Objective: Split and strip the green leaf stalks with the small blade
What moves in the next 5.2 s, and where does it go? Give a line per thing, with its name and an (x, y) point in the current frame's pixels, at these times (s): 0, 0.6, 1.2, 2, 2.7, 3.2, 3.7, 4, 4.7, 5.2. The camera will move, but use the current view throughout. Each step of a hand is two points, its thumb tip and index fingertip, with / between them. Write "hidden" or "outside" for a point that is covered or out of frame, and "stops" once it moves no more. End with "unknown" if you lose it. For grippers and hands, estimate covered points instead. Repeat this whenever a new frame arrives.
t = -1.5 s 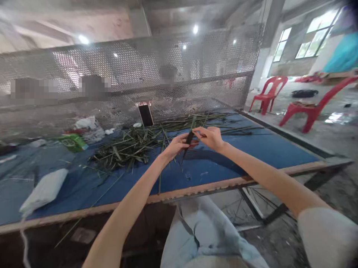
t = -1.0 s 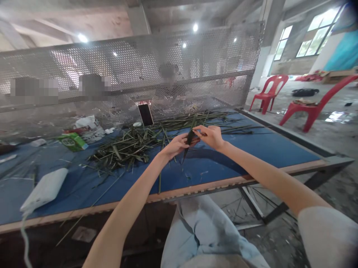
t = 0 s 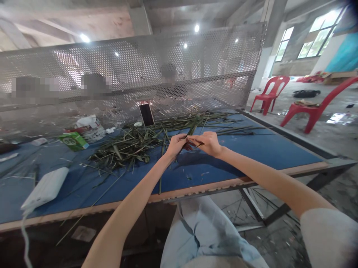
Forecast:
small orange-handled blade: (199, 144) (199, 145) (202, 131) (200, 126) (201, 148) stops
right hand: (191, 140)/(188, 138) (190, 141)/(187, 140) (191, 132)/(196, 139) (196, 124)/(199, 132) (190, 135)/(192, 141) (191, 136)/(193, 142) (191, 137)/(193, 144) (190, 138)/(194, 146) (191, 138)/(196, 147) (191, 137)/(193, 144)

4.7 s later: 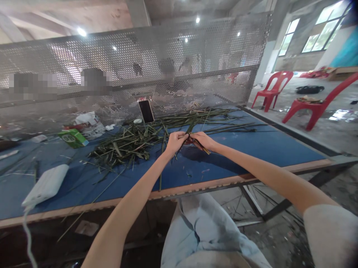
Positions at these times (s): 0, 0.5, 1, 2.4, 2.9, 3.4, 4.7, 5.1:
small orange-handled blade: (201, 147) (202, 146) (201, 145) (202, 147) (201, 147) (201, 148) (195, 153) (195, 153)
right hand: (191, 135)/(196, 144) (191, 134)/(193, 141) (194, 131)/(195, 139) (191, 136)/(194, 144) (191, 135)/(197, 144) (190, 136)/(194, 144) (194, 127)/(196, 130) (194, 127)/(195, 131)

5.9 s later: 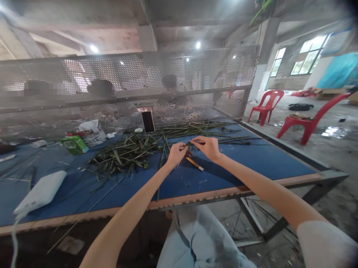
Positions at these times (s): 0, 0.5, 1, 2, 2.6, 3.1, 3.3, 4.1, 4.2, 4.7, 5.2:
left hand: (192, 145)/(189, 150) (194, 146)/(192, 148) (195, 146)/(195, 147) (193, 146)/(193, 148) (192, 144)/(193, 147) (192, 145)/(192, 147) (193, 146)/(192, 149) (189, 145)/(189, 149) (188, 145)/(188, 148) (183, 143)/(184, 149) (183, 145)/(185, 150)
right hand: (191, 141)/(192, 141) (195, 138)/(195, 137) (197, 141)/(195, 140) (190, 142)/(194, 148) (191, 140)/(194, 147) (191, 142)/(189, 144) (192, 140)/(191, 143) (221, 123)/(218, 129) (217, 122)/(211, 130) (199, 141)/(196, 141) (208, 142)/(204, 138)

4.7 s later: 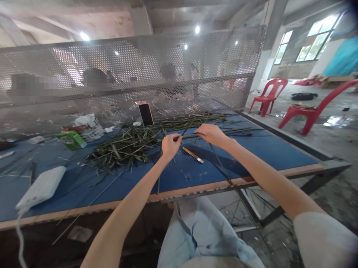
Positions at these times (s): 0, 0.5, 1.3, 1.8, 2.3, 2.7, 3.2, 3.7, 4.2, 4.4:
long green leaf stalk: (182, 136) (185, 137) (182, 134) (185, 135) (187, 134) (189, 137) (190, 134) (168, 135) (179, 132) (182, 132)
left hand: (182, 136)/(184, 142) (183, 138)/(184, 143) (182, 133)/(182, 134) (184, 134)/(184, 135) (187, 135)/(187, 138) (190, 139)/(191, 141) (190, 135)/(189, 138) (164, 126)/(165, 127) (179, 131)/(180, 132) (182, 132)/(183, 134)
right hand: (199, 133)/(196, 133) (208, 134)/(204, 130) (193, 136)/(196, 134) (190, 134)/(190, 141) (190, 131)/(194, 134) (189, 135)/(194, 141) (190, 132)/(193, 138) (191, 132)/(192, 137) (213, 126)/(207, 119) (214, 120)/(209, 118)

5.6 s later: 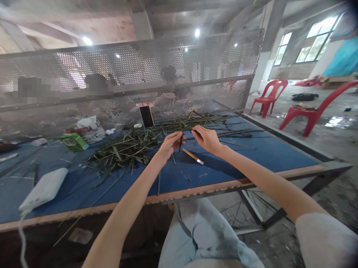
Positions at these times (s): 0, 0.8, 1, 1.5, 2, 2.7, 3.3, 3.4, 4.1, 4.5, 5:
left hand: (183, 133)/(183, 134) (187, 134)/(188, 135) (186, 133)/(186, 135) (185, 134)/(184, 134) (182, 133)/(182, 133) (188, 136)/(188, 137) (187, 136)/(187, 138) (186, 135)/(186, 138) (180, 132)/(180, 134) (189, 136)/(187, 136) (188, 135)/(187, 137)
right hand: (193, 132)/(191, 132) (189, 133)/(190, 134) (187, 136)/(190, 140) (183, 142)/(191, 148) (182, 143)/(186, 156) (189, 135)/(188, 131) (186, 142)/(184, 129) (185, 144)/(184, 128) (186, 149)/(181, 133) (188, 137)/(187, 133) (187, 138)/(186, 135)

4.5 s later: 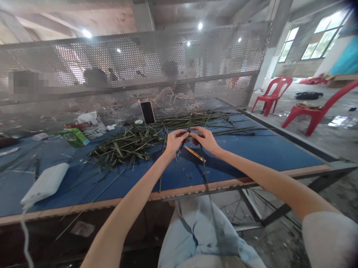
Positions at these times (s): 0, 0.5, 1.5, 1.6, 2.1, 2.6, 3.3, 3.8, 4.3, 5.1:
left hand: (192, 133)/(189, 133) (190, 131)/(189, 133) (191, 132)/(188, 130) (191, 131)/(189, 131) (189, 130)/(188, 130) (193, 136)/(191, 136) (188, 133)/(186, 134) (185, 132)/(183, 133) (185, 131)/(182, 131) (193, 136)/(191, 136)
right hand: (190, 134)/(189, 130) (189, 135)/(188, 132) (191, 133)/(188, 131) (191, 133)/(189, 132) (189, 135)/(188, 132) (202, 120)/(199, 122) (198, 130)/(205, 135) (197, 129)/(197, 129) (198, 130)/(202, 134) (191, 131)/(191, 135)

